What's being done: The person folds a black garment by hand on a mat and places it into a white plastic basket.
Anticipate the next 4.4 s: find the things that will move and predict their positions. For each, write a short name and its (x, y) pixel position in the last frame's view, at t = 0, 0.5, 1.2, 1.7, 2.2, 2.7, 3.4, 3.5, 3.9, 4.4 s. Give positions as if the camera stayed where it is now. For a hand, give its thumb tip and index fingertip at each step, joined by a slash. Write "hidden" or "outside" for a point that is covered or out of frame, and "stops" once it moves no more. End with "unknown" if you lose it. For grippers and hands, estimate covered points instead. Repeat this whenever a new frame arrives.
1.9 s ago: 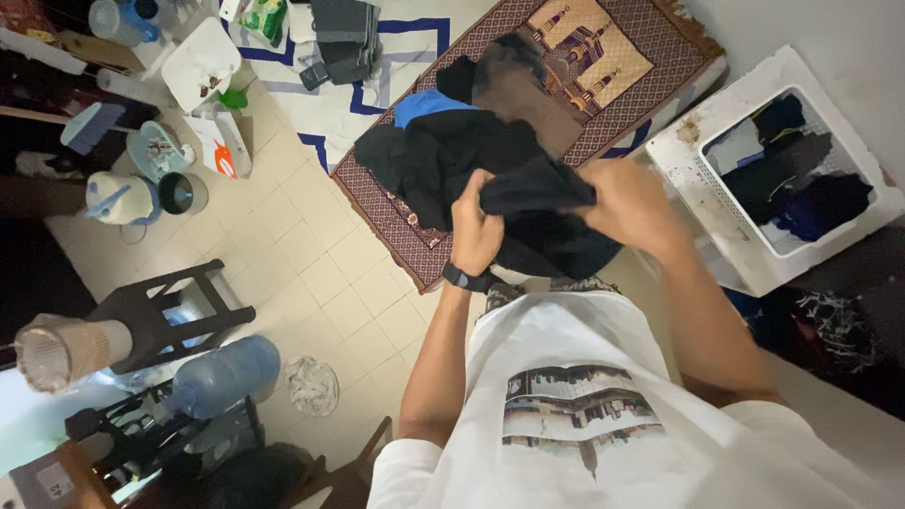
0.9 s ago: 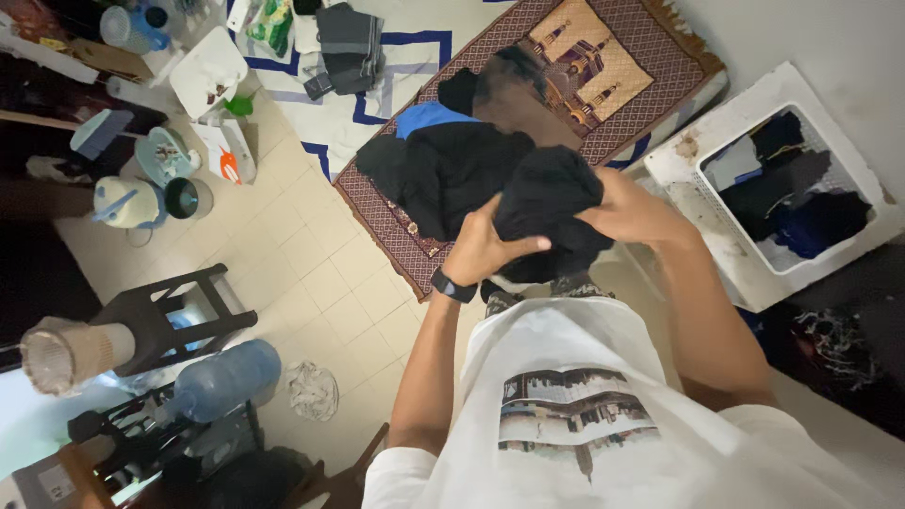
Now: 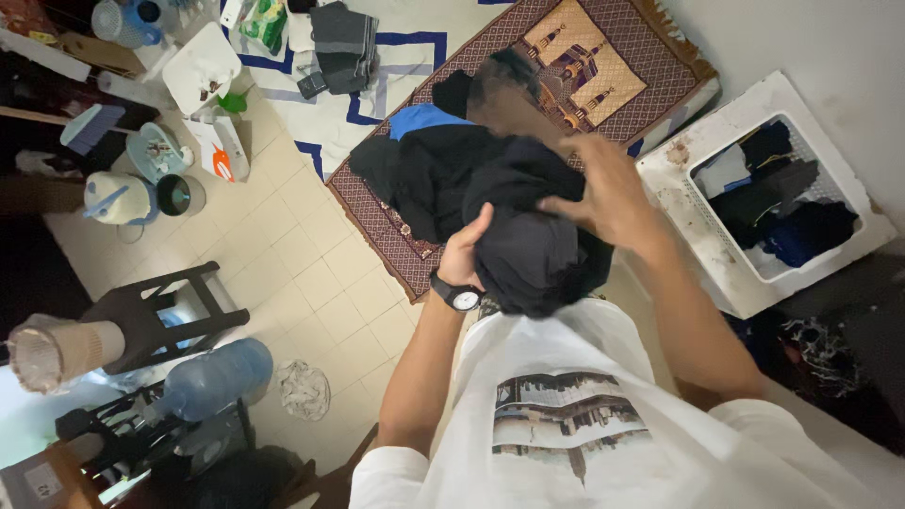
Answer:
black T-shirt with teal logo: (534, 240) (496, 212) (551, 184) (530, 218) (529, 239) (562, 198) (506, 205) (512, 209) (511, 212) (530, 200)
left hand: (485, 206)/(519, 205) (480, 202)/(472, 179) (526, 229)/(518, 235) (499, 202)/(508, 222) (533, 246)/(538, 227) (430, 204)/(432, 211) (479, 201)/(481, 201) (494, 213)/(491, 202) (464, 216)/(463, 205) (492, 214)/(489, 202)
right hand: (543, 197)/(565, 150) (553, 224)/(577, 230) (563, 167)/(579, 158) (560, 193)/(552, 187) (531, 236)/(519, 227) (661, 144)/(654, 157) (526, 211)/(527, 211) (540, 195)/(539, 198) (540, 181)/(543, 187) (573, 177)/(569, 174)

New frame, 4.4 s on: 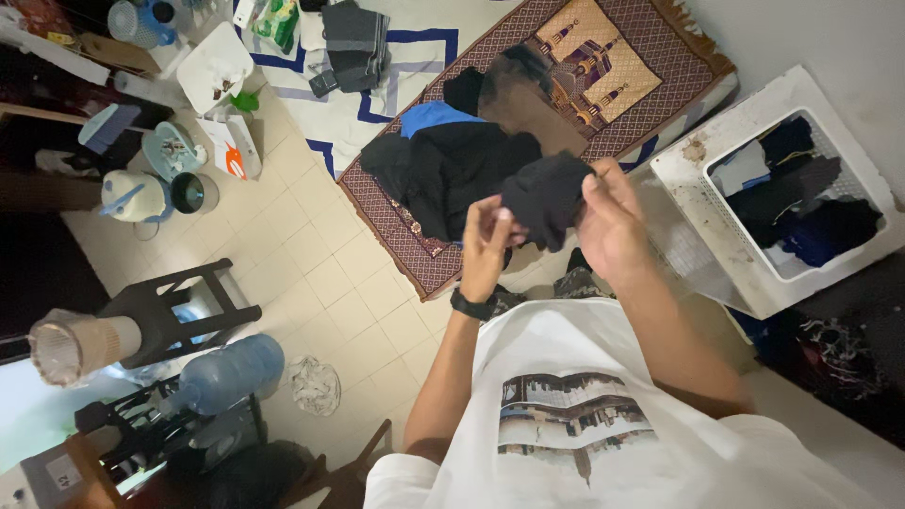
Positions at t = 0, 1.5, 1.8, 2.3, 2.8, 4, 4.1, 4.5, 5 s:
black T-shirt with teal logo: (544, 202) (546, 223) (512, 226) (507, 209) (507, 248) (526, 239) (520, 236) (497, 216) (495, 199)
left hand: (506, 215)/(503, 203) (502, 219)/(501, 225) (464, 193)/(500, 191) (505, 221)/(489, 194) (473, 247)/(481, 245) (514, 221)/(514, 237) (500, 214)/(497, 235) (422, 201)/(427, 226) (349, 209)/(369, 232)
right hand: (589, 181)/(584, 177) (568, 216)/(576, 181) (531, 242)/(542, 206) (542, 195)/(548, 193) (534, 221)/(524, 190) (568, 239)/(556, 209) (550, 234)/(551, 224) (532, 222)/(546, 186) (625, 165)/(615, 136)

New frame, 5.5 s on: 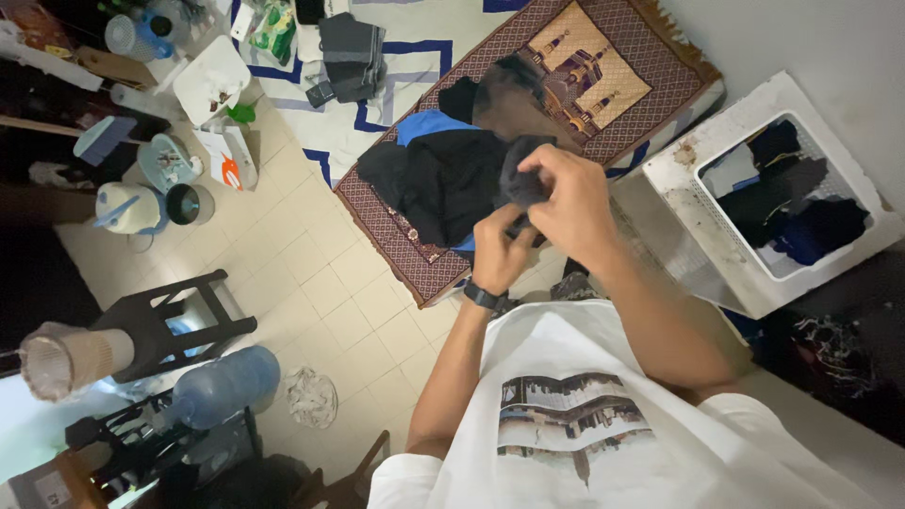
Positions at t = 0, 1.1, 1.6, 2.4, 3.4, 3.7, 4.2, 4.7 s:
black T-shirt with teal logo: (523, 181) (503, 200) (479, 221) (475, 222) (481, 233) (502, 219) (490, 220) (509, 189)
left hand: (535, 226)/(532, 211) (450, 214)/(481, 188) (467, 231)/(459, 189) (440, 222)/(427, 192) (457, 226)/(458, 207) (434, 228)/(423, 230) (401, 199)/(395, 182) (429, 150)/(418, 151)
right hand: (531, 194)/(523, 165) (528, 205)/(511, 209) (506, 239)/(497, 233) (519, 214)/(523, 190) (493, 225)/(500, 219) (536, 175)/(542, 178) (568, 180)/(582, 182) (570, 184)/(583, 161)

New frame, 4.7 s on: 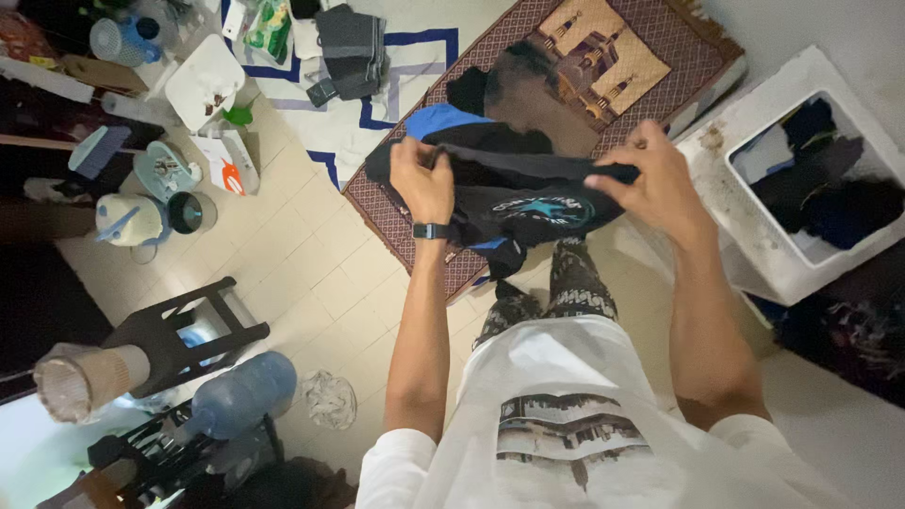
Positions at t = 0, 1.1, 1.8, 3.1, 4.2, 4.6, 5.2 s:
black T-shirt with teal logo: (526, 191) (552, 12) (532, 101) (500, 96) (480, 118) (477, 117) (493, 121)
left hand: (442, 152)/(430, 154) (443, 66)/(429, 43) (474, 189)/(476, 202) (471, 202)/(473, 211) (438, 218)/(437, 223) (431, 204)/(428, 207) (448, 206)/(446, 214)
right hand: (590, 185)/(603, 162) (543, 108)/(545, 102) (471, 196)/(465, 184) (432, 123)/(438, 123) (470, 203)/(468, 191) (488, 204)/(481, 195) (499, 202)/(498, 191)

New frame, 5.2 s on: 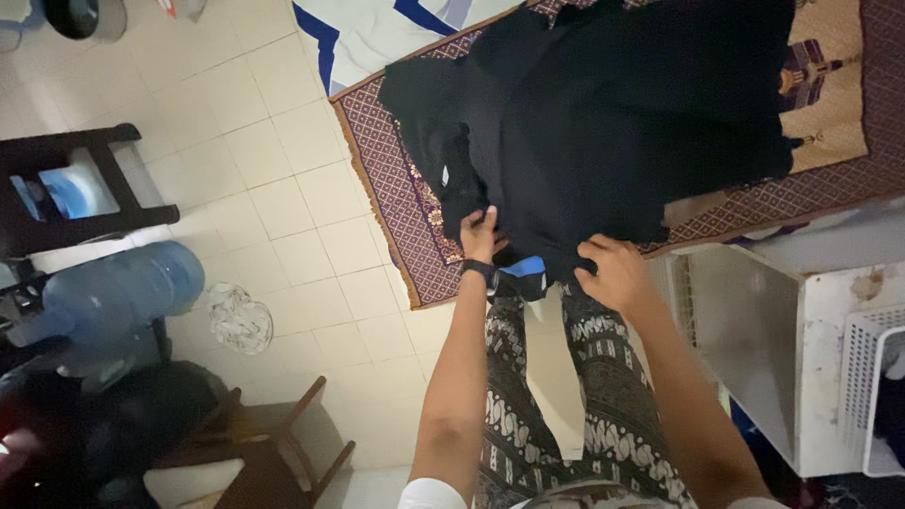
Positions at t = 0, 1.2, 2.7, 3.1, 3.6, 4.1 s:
black T-shirt with teal logo: (622, 127) (630, 129) (657, 81) (652, 88) (631, 80) (618, 86)
left hand: (493, 209)/(483, 211) (628, 202)/(645, 168) (617, 130)/(616, 112) (554, 178)/(531, 155) (493, 201)/(463, 190) (493, 200)/(478, 201)
right hand: (580, 272)/(585, 251) (668, 207)/(688, 165) (817, 96)/(840, 62) (622, 144)/(637, 108) (548, 156)/(536, 119) (489, 145)/(505, 133)

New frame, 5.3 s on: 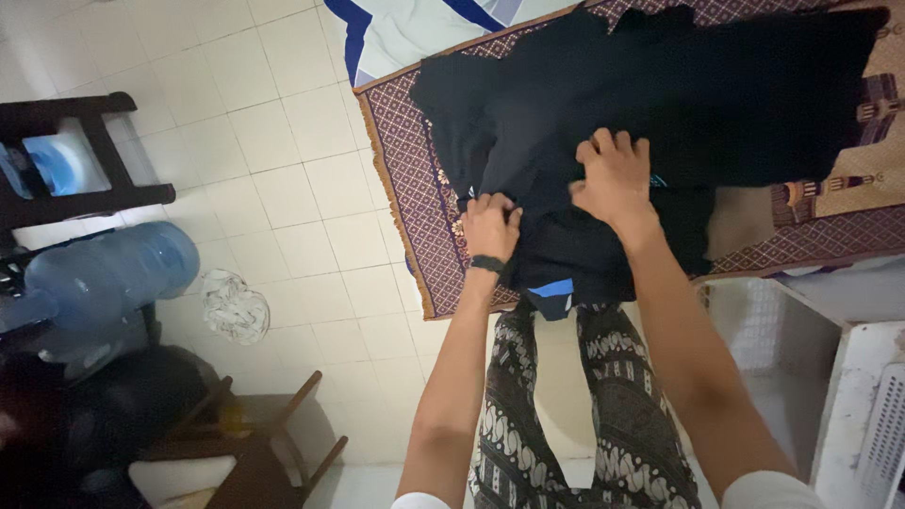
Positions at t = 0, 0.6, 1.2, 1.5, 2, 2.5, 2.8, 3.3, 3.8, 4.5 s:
black T-shirt with teal logo: (665, 120) (672, 114) (670, 124) (659, 129) (661, 137) (681, 154) (677, 157) (673, 149) (676, 143) (677, 151)
left hand: (518, 211)/(507, 206) (497, 182)/(483, 171) (572, 207)/(568, 204) (621, 189)/(618, 199) (617, 219)/(612, 231) (585, 235)/(567, 238) (514, 223)/(495, 229) (490, 227)/(478, 230) (578, 207)/(580, 183) (552, 167)/(539, 184)
right hand: (583, 185)/(585, 159) (598, 133)/(596, 82) (697, 198)/(709, 181) (736, 175)/(729, 182) (779, 206)/(783, 210) (744, 196)/(762, 182) (604, 174)/(638, 134) (583, 167)/(612, 125) (605, 142)/(628, 137) (581, 232)/(562, 202)

